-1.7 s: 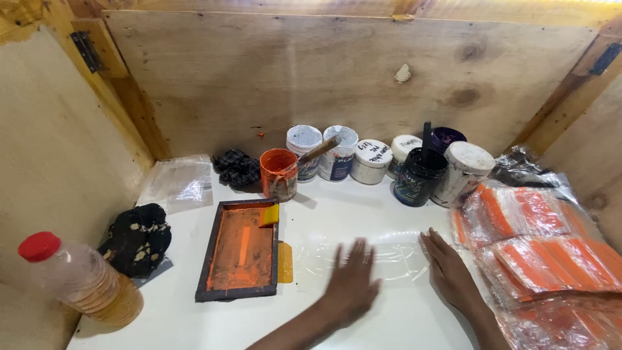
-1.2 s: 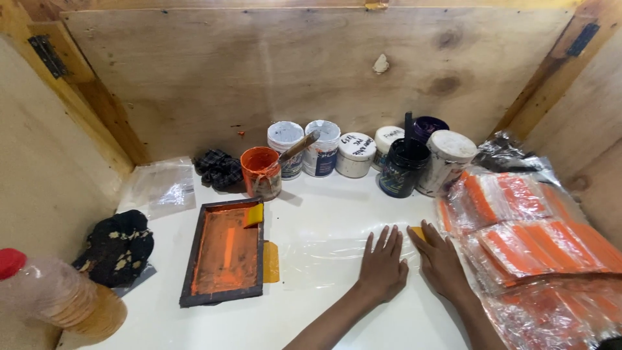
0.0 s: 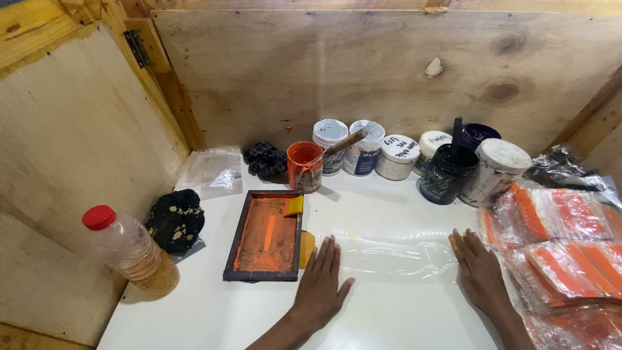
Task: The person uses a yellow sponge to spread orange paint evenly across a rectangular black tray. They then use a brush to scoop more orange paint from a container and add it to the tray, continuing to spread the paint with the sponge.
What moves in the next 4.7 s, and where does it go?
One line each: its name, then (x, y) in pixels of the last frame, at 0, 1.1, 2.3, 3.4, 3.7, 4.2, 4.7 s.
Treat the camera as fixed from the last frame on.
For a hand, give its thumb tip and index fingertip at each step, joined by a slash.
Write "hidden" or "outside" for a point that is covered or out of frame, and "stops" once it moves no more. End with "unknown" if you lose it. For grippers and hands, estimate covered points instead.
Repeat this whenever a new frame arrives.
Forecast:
black rectangular tray with orange paint: (267, 235) (267, 235) (269, 241) (335, 262) stops
yellow sponge squeegee: (294, 205) (294, 205) (294, 205) (294, 205) (294, 205) (294, 205) (350, 226)
left hand: (353, 277)/(338, 244) (362, 292)/(347, 254) (234, 218)/(240, 201) (309, 249)/(305, 226) (308, 250)/(306, 228) (302, 233)/(294, 207) (300, 233)/(305, 205)
right hand: (463, 256)/(455, 231) (427, 266)/(428, 238) (288, 238)/(307, 213) (370, 255)/(375, 233) (367, 257)/(374, 234) (369, 236)/(379, 205) (353, 220)/(360, 212)

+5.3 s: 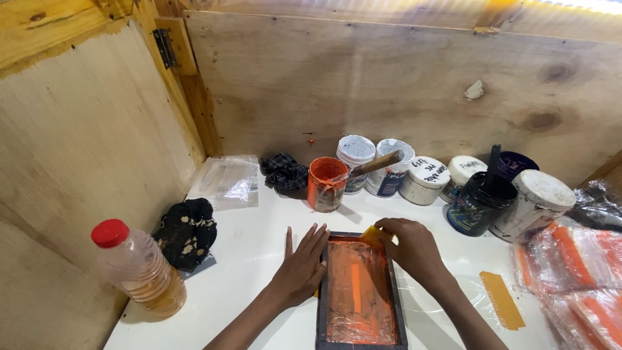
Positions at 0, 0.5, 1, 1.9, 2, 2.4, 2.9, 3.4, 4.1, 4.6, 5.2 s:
yellow sponge squeegee: (374, 236) (365, 243) (364, 245) (353, 263) (352, 267) (351, 285) (357, 302) (340, 241) (337, 267) (355, 304) (346, 248)
right hand: (380, 237)/(376, 228) (369, 247)/(368, 246) (369, 250)/(363, 244) (357, 269)/(357, 268) (354, 271)/(355, 272) (358, 292)/(355, 288) (353, 309)/(364, 311) (343, 243)/(341, 241) (345, 274)/(340, 273) (368, 312)/(357, 305) (354, 257)/(349, 250)

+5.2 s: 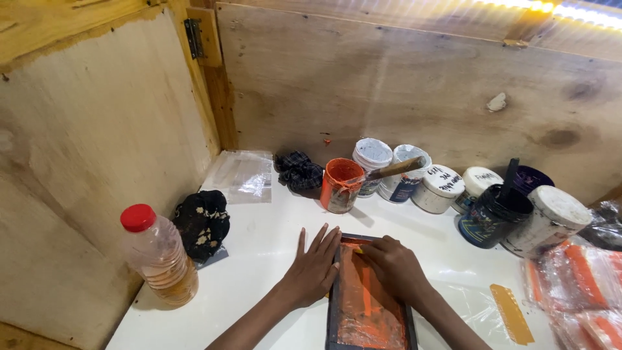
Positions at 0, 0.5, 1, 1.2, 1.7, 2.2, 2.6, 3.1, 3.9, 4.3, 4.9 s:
yellow sponge squeegee: (359, 250) (363, 279) (369, 319) (371, 310) (356, 317) (377, 319) (380, 311) (375, 300) (377, 327) (374, 326) (369, 297)
right hand: (365, 259)/(361, 252) (372, 290)/(364, 281) (380, 335)/(370, 321) (385, 314)/(375, 304) (370, 332)/(358, 324) (390, 333)/(378, 326) (393, 315)/(380, 312) (387, 300)/(365, 268) (381, 316)/(363, 311) (375, 322)/(369, 309) (371, 291)/(364, 283)

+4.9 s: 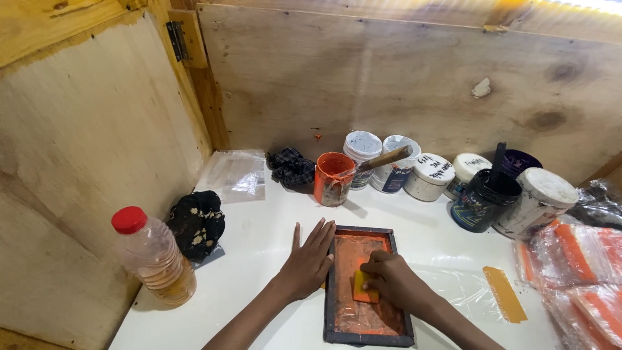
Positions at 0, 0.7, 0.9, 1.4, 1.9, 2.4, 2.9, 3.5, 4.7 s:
yellow sponge squeegee: (365, 286) (367, 246) (366, 239) (358, 257) (364, 308) (366, 259) (370, 289) (389, 258) (382, 254)
left hand: (332, 255)/(334, 225) (332, 256)/(334, 225) (331, 255)/(334, 225) (331, 255)/(333, 225) (330, 255)/(333, 225) (332, 255)/(333, 226) (331, 255)/(333, 225) (332, 255)/(333, 225) (335, 268)/(326, 242)
right hand: (367, 280)/(360, 273) (365, 246)/(364, 236) (368, 237)/(365, 227) (358, 261)/(356, 259) (371, 319)/(364, 306) (369, 265)/(368, 256) (381, 310)/(370, 289) (392, 256)/(392, 242) (400, 258)/(396, 234)

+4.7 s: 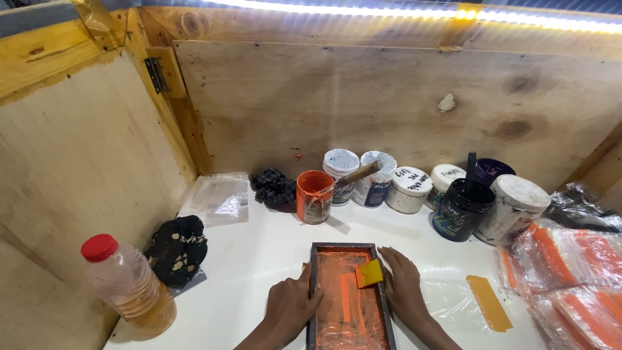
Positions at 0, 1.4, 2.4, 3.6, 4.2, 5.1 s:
black rectangular tray with orange paint: (348, 299) (346, 298) (287, 257) (352, 295) (371, 303) (372, 306)
left hand: (318, 288)/(310, 261) (313, 285)/(305, 261) (256, 245)/(254, 228) (318, 284)/(309, 250) (336, 296)/(332, 271) (340, 299)/(332, 275)
right hand: (385, 273)/(380, 249) (378, 273)/(377, 252) (341, 320)/(330, 312) (384, 294)/(390, 267) (399, 296)/(401, 278) (399, 299)/(399, 283)

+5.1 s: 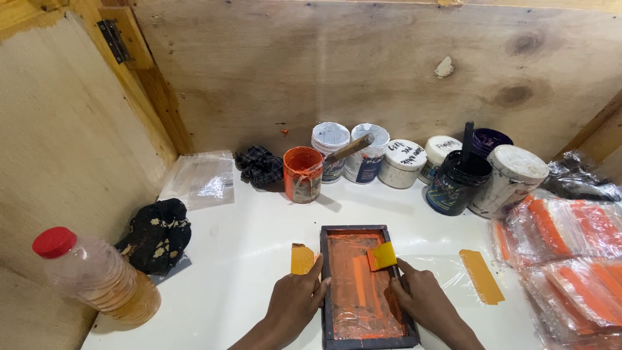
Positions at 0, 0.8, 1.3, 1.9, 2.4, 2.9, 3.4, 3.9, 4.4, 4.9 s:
yellow sponge squeegee: (381, 257) (379, 272) (362, 268) (344, 248) (354, 269) (363, 316) (361, 335) outside (347, 276) (335, 260)
left hand: (330, 281)/(322, 256) (329, 286)/(324, 247) (328, 289)/(325, 248) (329, 289)/(325, 250) (335, 307)/(326, 247) (335, 302)/(325, 254) (334, 297)/(323, 254) (333, 296)/(323, 251) (337, 308)/(324, 254) (334, 314)/(323, 247)
right hand: (391, 278)/(391, 261) (387, 257)/(393, 251) (382, 250)/(382, 239) (363, 238)/(362, 232) (371, 256)/(363, 246) (369, 274)/(364, 264) (361, 272)/(363, 268) (366, 292)/(363, 284) (359, 245)/(356, 237) (356, 250)/(347, 243)

